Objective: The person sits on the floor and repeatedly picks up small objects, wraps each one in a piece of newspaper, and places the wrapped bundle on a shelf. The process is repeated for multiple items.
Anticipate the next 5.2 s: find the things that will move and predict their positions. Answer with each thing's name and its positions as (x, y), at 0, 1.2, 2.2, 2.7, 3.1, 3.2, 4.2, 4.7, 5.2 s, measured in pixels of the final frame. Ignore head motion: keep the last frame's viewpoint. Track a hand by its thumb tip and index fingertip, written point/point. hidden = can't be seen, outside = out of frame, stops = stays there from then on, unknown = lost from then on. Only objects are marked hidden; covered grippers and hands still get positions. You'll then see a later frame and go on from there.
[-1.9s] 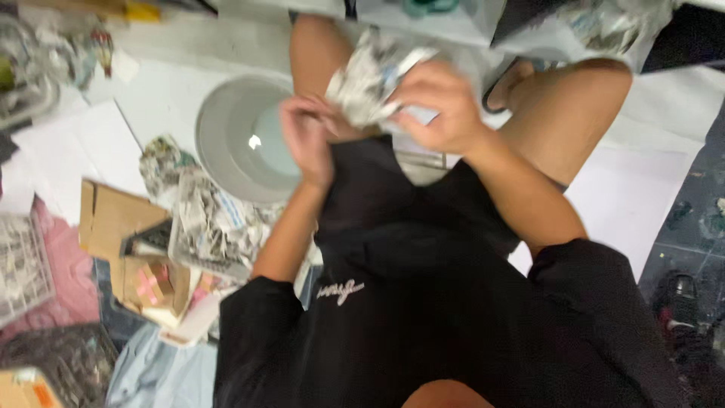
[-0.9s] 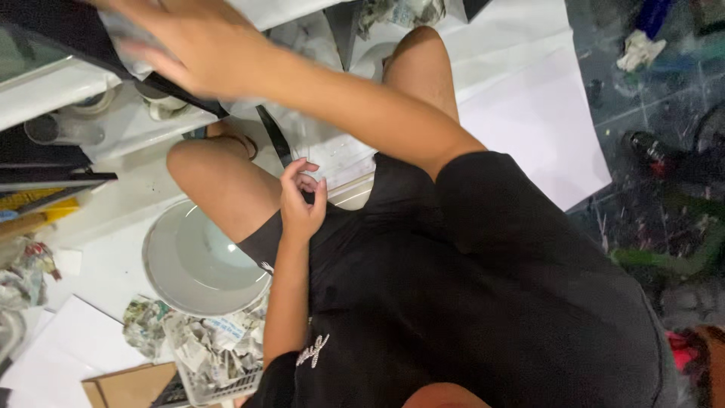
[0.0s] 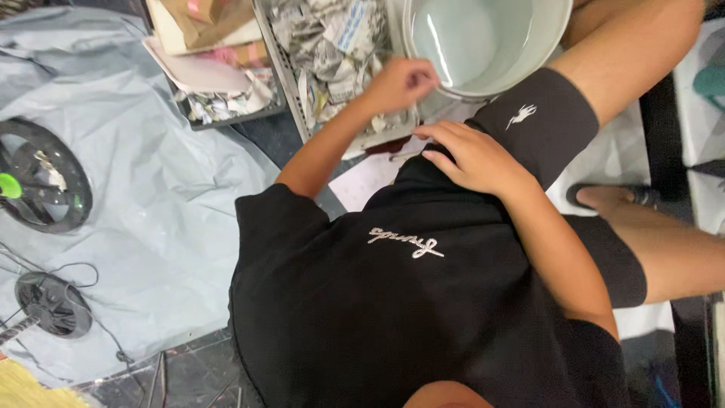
newspaper sheet with blue headline: hidden (338, 73) (569, 162) (614, 156) (615, 124) (591, 120) (574, 104) (577, 101) (569, 108)
left hand: (434, 82)/(434, 80) (332, 61)/(328, 56) (567, 147)/(591, 123) (587, 135)/(588, 133) (618, 62)/(606, 67) (621, 43)/(614, 43) (558, 146)/(600, 128) stops
right hand: (429, 159)/(419, 132) (430, 118)/(422, 106) (617, 165)/(625, 152) (636, 204)/(663, 176) (561, 198)/(578, 195) (549, 192)/(560, 193) unknown

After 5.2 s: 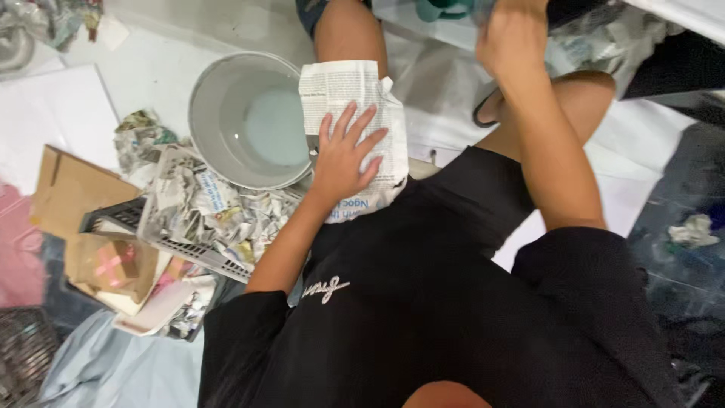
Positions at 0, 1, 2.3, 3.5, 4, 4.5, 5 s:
newspaper sheet with blue headline: (355, 138) (342, 154) (343, 153) (344, 163) (353, 167) (366, 168) (370, 181)
clear glass with blue print: hidden (330, 92) (334, 111) hidden hidden hidden hidden
left hand: (378, 158)/(384, 128) (326, 85)/(326, 50) (335, 135)/(342, 91) (334, 155)/(338, 108) (342, 165)/(337, 127) (357, 190)/(349, 162) (356, 208)/(359, 192)
right hand: (480, 30)/outside (346, 121)/(345, 64) (357, 71)/(355, 78) (357, 160)/(343, 115) (363, 169)/(339, 142) (370, 170)/(362, 139) (389, 193)/(377, 162)

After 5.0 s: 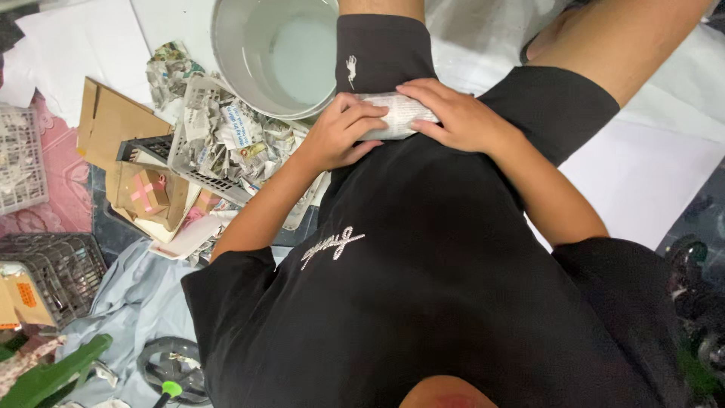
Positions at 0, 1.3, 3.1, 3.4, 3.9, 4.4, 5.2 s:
newspaper sheet with blue headline: (392, 116) outside hidden hidden hidden hidden hidden
left hand: (374, 147)/(377, 127) (397, 27)/outside outside outside (229, 139)/(229, 140) (260, 145)/(246, 144) (262, 183)/(247, 187)
right hand: (413, 129)/(399, 91) (452, 56)/(451, 1) unknown

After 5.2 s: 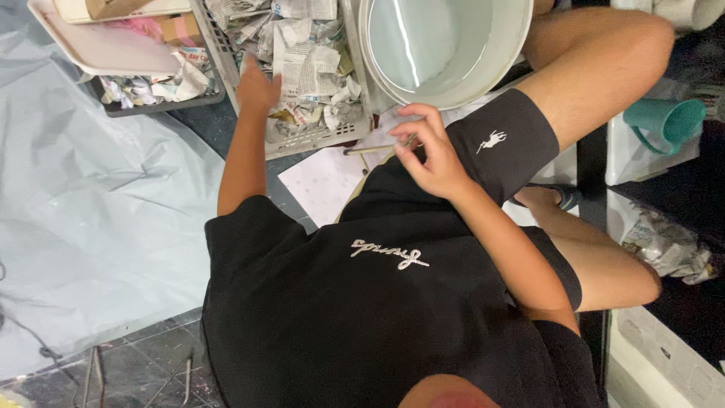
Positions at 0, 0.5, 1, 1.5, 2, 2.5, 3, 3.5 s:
torn newspaper sheet with light blue panels: (304, 57) (302, 56) (345, 90) (545, 193) (562, 238) (615, 220) (543, 152) (547, 155)
left hand: (280, 78)/(262, 61) (316, 89)/(316, 85) (341, 108)/(338, 101) (648, 140)/(666, 133) (668, 240)/(695, 240) (638, 269)/(648, 243) (563, 115)/(561, 100) (552, 207)/(611, 189)
right hand: (399, 149)/(396, 135) (398, 143)/(394, 129) (406, 145)/(402, 122) (543, 243)/(567, 208) (504, 226)/(534, 219) (595, 247)/(603, 243) (580, 207)/(569, 202) (582, 213)/(590, 205)

